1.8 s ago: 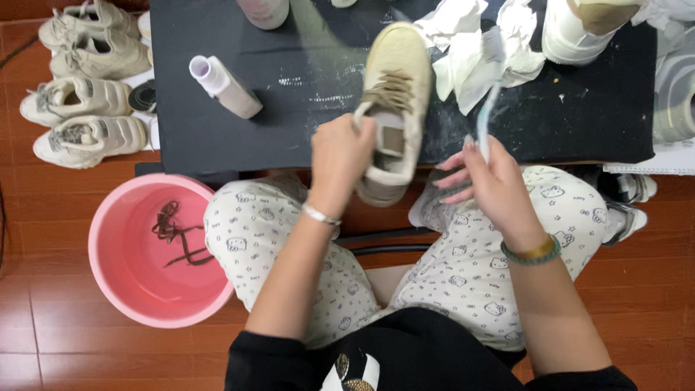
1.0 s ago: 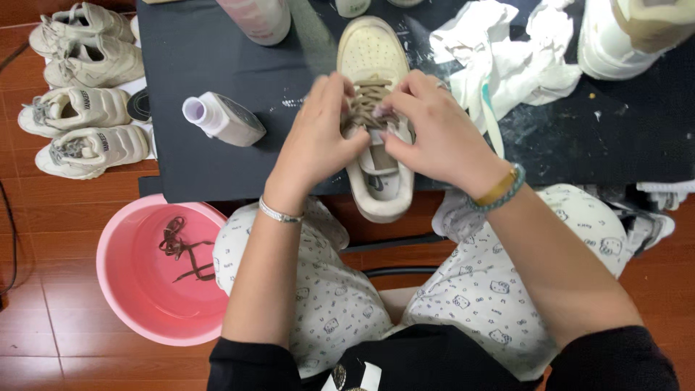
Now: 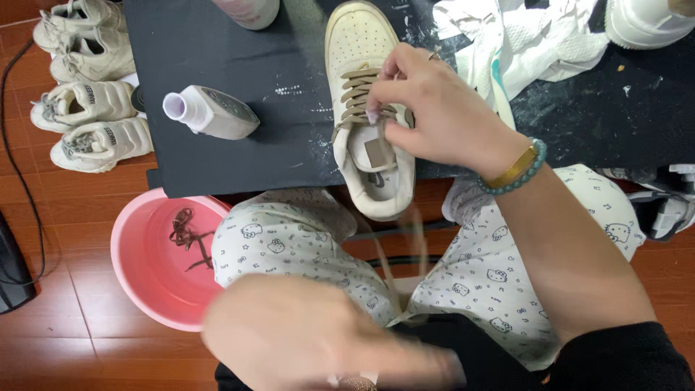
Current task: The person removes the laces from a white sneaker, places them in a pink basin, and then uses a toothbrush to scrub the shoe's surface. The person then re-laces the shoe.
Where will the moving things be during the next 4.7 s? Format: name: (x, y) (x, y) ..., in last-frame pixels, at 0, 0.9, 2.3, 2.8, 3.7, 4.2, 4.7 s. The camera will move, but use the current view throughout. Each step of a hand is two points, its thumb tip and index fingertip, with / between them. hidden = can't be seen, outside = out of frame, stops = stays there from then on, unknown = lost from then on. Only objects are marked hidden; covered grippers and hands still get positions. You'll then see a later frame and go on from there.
flat tan shoelace: (363, 98) (367, 102) (358, 89) (358, 92) (348, 80) stops
left hand: (372, 343)/(412, 318) (346, 120)/(339, 105) (353, 142)/(333, 140) (357, 143)/(337, 151) (357, 138)/(339, 148) stops
right hand: (389, 125)/(382, 117) (401, 140)/(390, 120) (360, 116)/(350, 110) (368, 99)/(372, 102) (368, 97)/(363, 101) (352, 120)/(363, 112) (368, 83)/(352, 23)

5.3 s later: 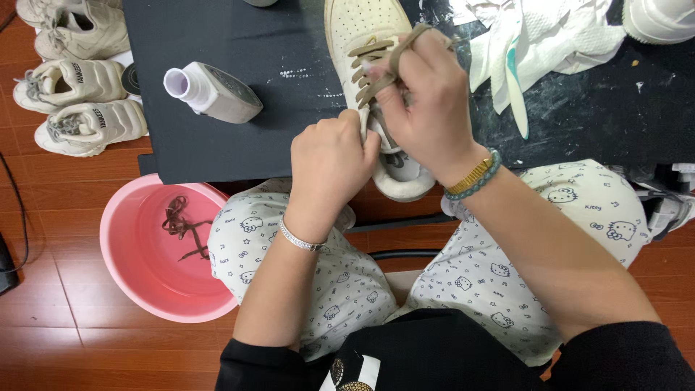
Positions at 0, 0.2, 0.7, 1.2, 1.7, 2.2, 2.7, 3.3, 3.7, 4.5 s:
flat tan shoelace: (376, 67) (376, 69) (376, 63) (368, 61) (379, 65) (379, 63) (382, 66) (384, 75) (385, 76) (394, 61)
left hand: (372, 128)/(352, 136) (374, 128)/(351, 136) (374, 128)/(353, 132) (371, 122)/(360, 131) (373, 124)/(353, 132) (370, 125)/(354, 133) (332, 52)/(326, 56) (373, 92)/(361, 96) (378, 108)/(402, 72) (374, 76)/(382, 23)
right hand: (368, 64)/(391, 72) (402, 37)/(407, 93) (360, 90)/(349, 53) (350, 99)/(362, 92) (441, 42)/outside outside/(432, 19) (467, 8)/(428, 37) (435, 150)/(403, 125) (454, 95)/(454, 67) (411, 122)/(429, 113)

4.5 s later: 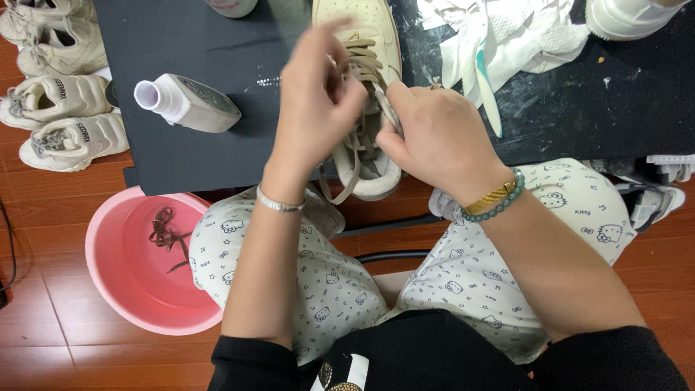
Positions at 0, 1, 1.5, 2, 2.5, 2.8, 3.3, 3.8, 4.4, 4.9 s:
off-white sneaker with tan tongue label: (364, 89) (356, 95) stops
flat tan shoelace: (363, 65) (349, 73) (357, 67) (351, 75) (347, 78) (350, 82) (349, 75) (341, 81) (344, 81) (347, 72)
left hand: (346, 80)/(348, 29) (278, 48)/(312, 7) (381, 83)/(373, 83) (287, 38)/(328, 73) (318, 61)/(341, 25) (313, 50)/(360, 43) (336, 64)/(330, 19) (281, 33)/(323, 23) (352, 65)/(338, 49) (304, 66)/(336, 80)
right hand: (385, 123)/(401, 113) (392, 125)/(407, 123) (387, 129)/(397, 122) (394, 127)/(409, 121) (393, 127)/(406, 128) (393, 126)/(402, 126) stops

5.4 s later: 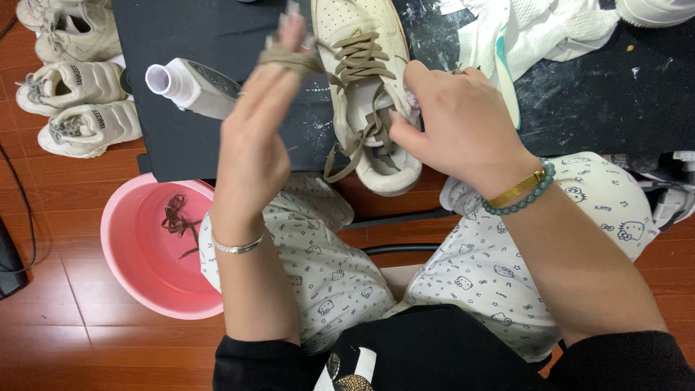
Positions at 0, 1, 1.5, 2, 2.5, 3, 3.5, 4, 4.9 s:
off-white sneaker with tan tongue label: (368, 85) (364, 87) (369, 85) (370, 84) (355, 77) (355, 78) (357, 78) stops
flat tan shoelace: (356, 61) (341, 73) (354, 59) (350, 67) (347, 42) (335, 45) (349, 39) (344, 40) (333, 42)
left hand: (268, 117)/(301, 57) (246, 137)/(230, 109) (382, 208)/(375, 204) (321, 122)/(289, 122) (334, 109)/(317, 115) (345, 100)/(326, 99) stops
right hand: (397, 114)/(417, 92) (366, 80)/(372, 81) (375, 58)/(385, 53) (358, 63)/(359, 57) (390, 27)/(384, 21) (346, 41)/(345, 47) (374, 46)/(372, 6) unknown

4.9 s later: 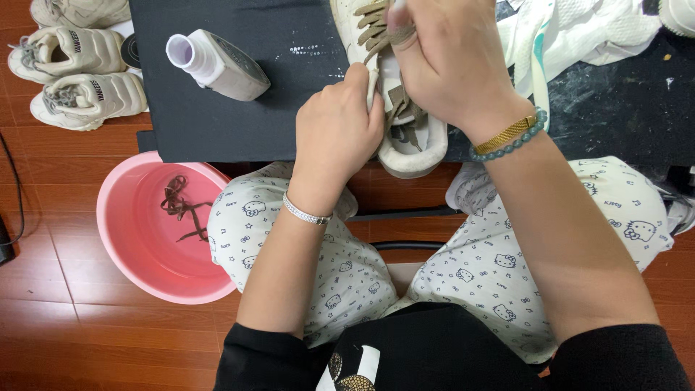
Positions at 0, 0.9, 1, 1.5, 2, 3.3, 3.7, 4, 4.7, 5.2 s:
off-white sneaker with tan tongue label: (393, 65) (396, 62) (395, 63) (396, 64) (391, 71) (386, 76) (388, 77) (386, 83) (383, 84) (400, 72)
flat tan shoelace: (376, 28) (378, 25) (378, 27) (381, 33) (389, 32) (382, 54) (378, 50) (382, 53) (397, 67) (408, 36)
left hand: (378, 92)/(359, 91) (379, 90)/(361, 90) (380, 90)/(361, 90) (376, 90)/(361, 86) (374, 44)/(352, 35) (377, 345)/(465, 368) (396, 277)/(446, 252) (310, 172)/(332, 150) (379, 55)/(389, 55) (376, 34)/(378, 24)
right hand: (406, 21)/(404, 31) (402, 27)/(407, 30) (408, 26)/(411, 27) (404, 14)/(379, 38) (444, 15)/(413, 22) (401, 106)/(406, 48) (378, 73)/(371, 58) (403, 201)/(408, 211) (448, 292)/(437, 295) (421, 115)/(441, 103)

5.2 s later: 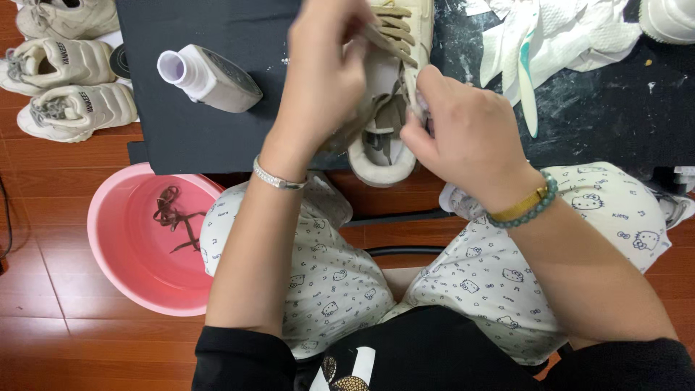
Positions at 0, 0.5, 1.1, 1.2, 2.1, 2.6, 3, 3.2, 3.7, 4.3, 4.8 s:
off-white sneaker with tan tongue label: (384, 74) (381, 84) (369, 98) (367, 100) (374, 96) (372, 98) (401, 102) (424, 99) (421, 104) (405, 112) (407, 119)
flat tan shoelace: (391, 39) (371, 51) (374, 78) (372, 78) (373, 74) (374, 71) (383, 74) (403, 74) (413, 73) (403, 86) (399, 89)
left hand: (359, 38)/(361, 27) (342, 24)/(346, 35) (397, 93)/(364, 80) (394, 95)/(365, 87) unknown
right hand: (407, 116)/(425, 103) (420, 109)/(438, 105) (411, 123)/(427, 114) (411, 123)/(428, 116) (409, 117)/(427, 113) (415, 114)/(434, 113) (446, 116)/(470, 116) (480, 107)/(496, 104) (464, 115)/(482, 114) (442, 139)/(459, 139) (413, 117)/(419, 97)

